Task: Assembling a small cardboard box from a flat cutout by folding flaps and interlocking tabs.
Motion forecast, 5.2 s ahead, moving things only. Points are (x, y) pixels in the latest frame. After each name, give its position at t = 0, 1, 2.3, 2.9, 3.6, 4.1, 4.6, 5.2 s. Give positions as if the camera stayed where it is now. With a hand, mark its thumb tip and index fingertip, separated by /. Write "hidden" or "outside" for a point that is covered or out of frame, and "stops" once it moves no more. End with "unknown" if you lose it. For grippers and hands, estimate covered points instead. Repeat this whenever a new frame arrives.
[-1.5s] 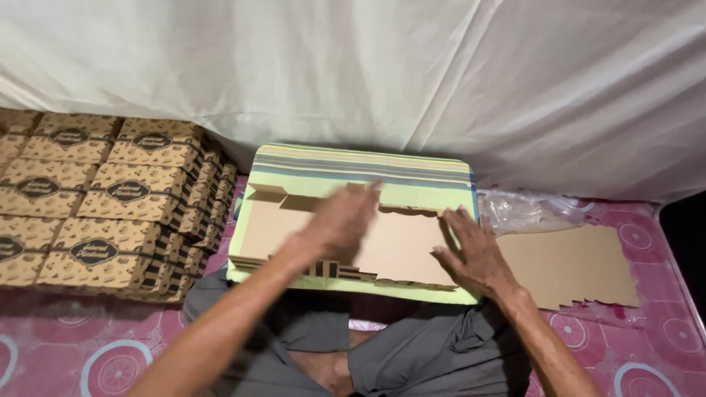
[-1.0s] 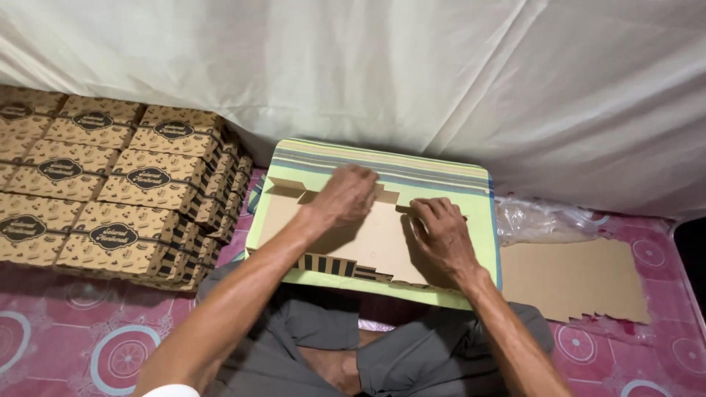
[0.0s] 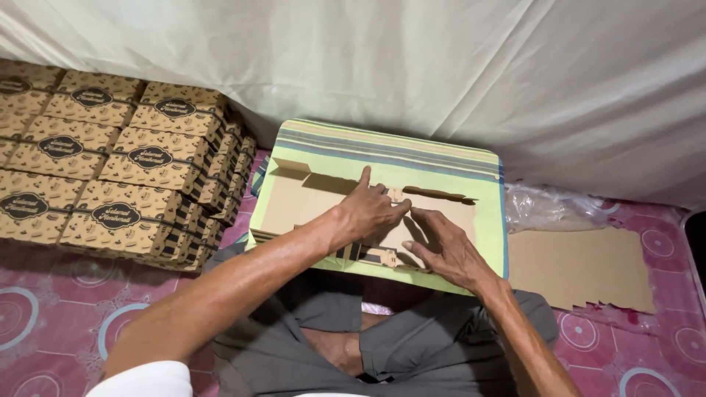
brown cardboard box cutout with black stripes: (370, 221) (376, 218) (380, 202) (376, 201) (369, 205) (375, 209) (377, 210) (389, 196)
left hand: (375, 228)/(396, 207) (286, 193)/(288, 178) (334, 218)/(314, 208) (307, 195)/(297, 195) (289, 200)/(282, 198) (318, 288)/(310, 239) (316, 279)/(324, 258) (349, 250)/(350, 249)
right hand: (407, 247)/(412, 213) (427, 267)/(419, 256) (380, 244)/(416, 227) (408, 265)/(435, 236) (405, 268)/(435, 239) (412, 271)/(433, 246) (365, 314)/(372, 282) (398, 283)/(391, 265)

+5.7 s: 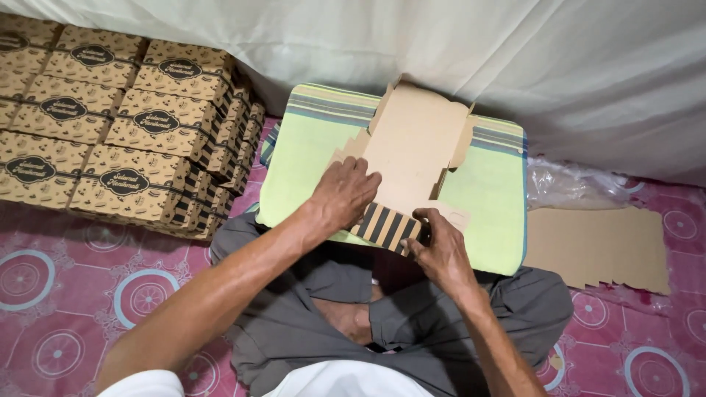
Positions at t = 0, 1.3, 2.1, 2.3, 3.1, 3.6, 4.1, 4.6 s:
brown cardboard box cutout with black stripes: (408, 168) (403, 165) (396, 167) (400, 130) (395, 138) (393, 135) (400, 139) (406, 142)
left hand: (358, 215)/(364, 183) (337, 219)/(319, 207) (345, 244)/(337, 238) (348, 216)/(334, 223) (330, 203)/(328, 210) (326, 199)/(318, 194) (352, 210)/(345, 204) (368, 212)/(356, 208)
right hand: (407, 245)/(415, 215) (411, 241)/(450, 216) (453, 226)/(471, 203) (452, 198)/(468, 174) (375, 214)/(375, 211) (345, 195)/(361, 207) (365, 214)/(369, 212) (373, 217)/(377, 222)

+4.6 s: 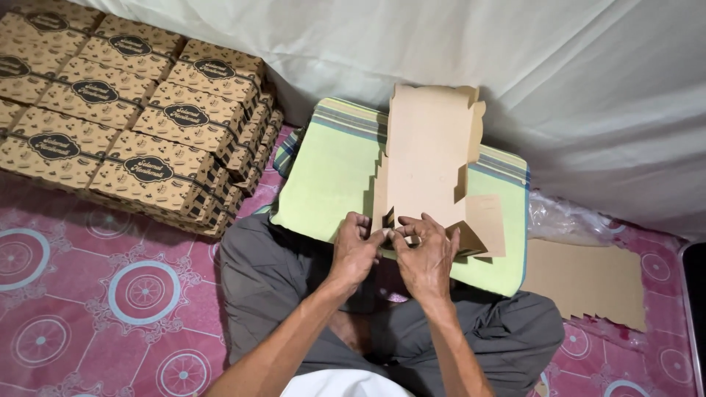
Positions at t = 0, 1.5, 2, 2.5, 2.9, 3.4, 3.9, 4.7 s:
left hand: (384, 230)/(371, 225) (376, 230)/(367, 225) (380, 231)/(369, 226) (383, 233)/(372, 228) (386, 237)/(375, 228) (386, 236)/(377, 229) (378, 233)/(379, 237) (379, 230)/(380, 236)

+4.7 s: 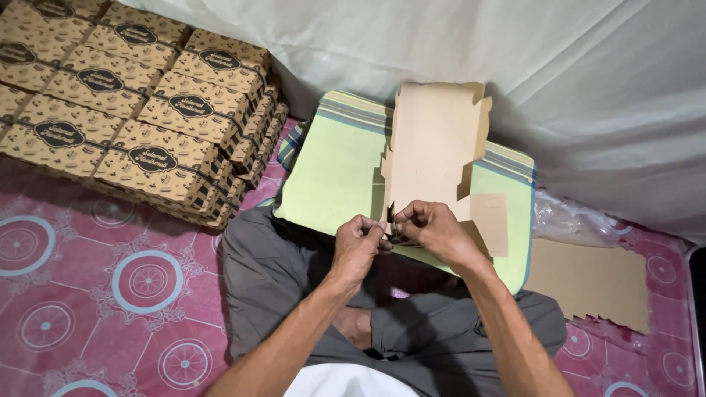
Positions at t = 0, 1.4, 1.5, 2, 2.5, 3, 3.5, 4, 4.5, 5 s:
brown cardboard box cutout with black stripes: (435, 167) (438, 175) (437, 177) (438, 180) (430, 185) (446, 197) (446, 190) (440, 194) stops
left hand: (384, 224)/(384, 230) (402, 236)/(389, 236) (400, 234)/(388, 230) (396, 233)/(382, 230) (370, 222)/(360, 220) (393, 217)/(379, 236) (423, 173)/(397, 167) (403, 187)/(399, 197) (404, 194)/(404, 201) (395, 201)/(394, 195)
right hand: (398, 229)/(394, 224) (397, 233)/(395, 226) (398, 233)/(395, 227) (402, 234)/(395, 227) (504, 237)/(509, 229) (521, 242)/(539, 230) (425, 256)/(411, 235) (429, 253)/(428, 226) (429, 246)/(420, 223) (443, 237)/(436, 225)

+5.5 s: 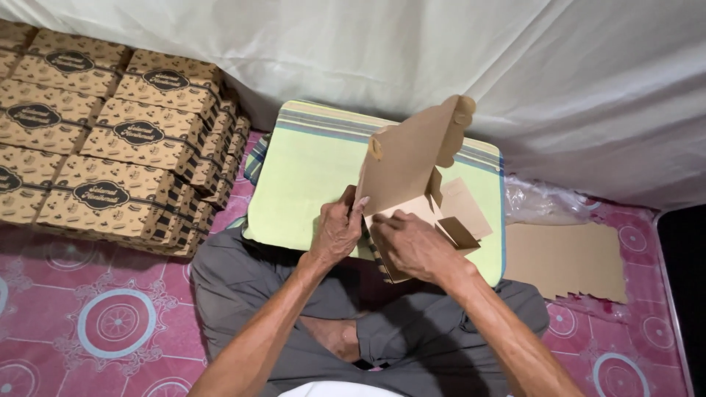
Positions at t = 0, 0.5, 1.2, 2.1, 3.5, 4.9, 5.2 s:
brown cardboard box cutout with black stripes: (408, 191) (410, 191) (399, 192) (393, 190) (424, 202) stops
left hand: (366, 201)/(364, 192) (366, 201)/(362, 193) (352, 198)/(347, 188) (362, 190)/(351, 191) (367, 224)/(353, 216) stops
right hand: (386, 244)/(378, 236) (426, 222)/(426, 216) (384, 246)/(379, 240) (365, 258)/(365, 248) (393, 222)/(390, 219) (377, 226)/(378, 218) (374, 228)/(375, 222)

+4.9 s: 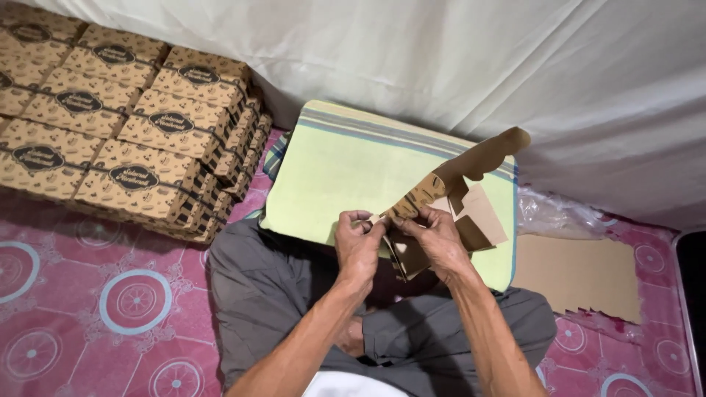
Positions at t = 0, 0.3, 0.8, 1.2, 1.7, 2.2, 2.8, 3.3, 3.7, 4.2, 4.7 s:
brown cardboard box cutout with black stripes: (439, 205) (440, 204) (441, 203) (441, 204) (438, 203) (439, 202) (438, 203) (438, 199) (399, 184) stops
left hand: (385, 221)/(369, 215) (386, 221)/(373, 218) (379, 223)/(365, 215) (381, 222)/(368, 216) (387, 221)/(372, 220) (387, 220)/(381, 226) (378, 229)/(384, 227) (395, 224)/(382, 231) (353, 189)/(344, 188) (352, 179)/(344, 182) (422, 239)/(409, 241)
right hand: (392, 225)/(394, 218) (389, 227)/(390, 221) (398, 230)/(395, 224) (398, 230)/(393, 225) (397, 224)/(399, 222) (393, 216)/(397, 223) (394, 223)/(397, 221) (399, 217)/(391, 221) (460, 227)/(460, 219) (440, 244)/(454, 237) (434, 252)/(443, 248)

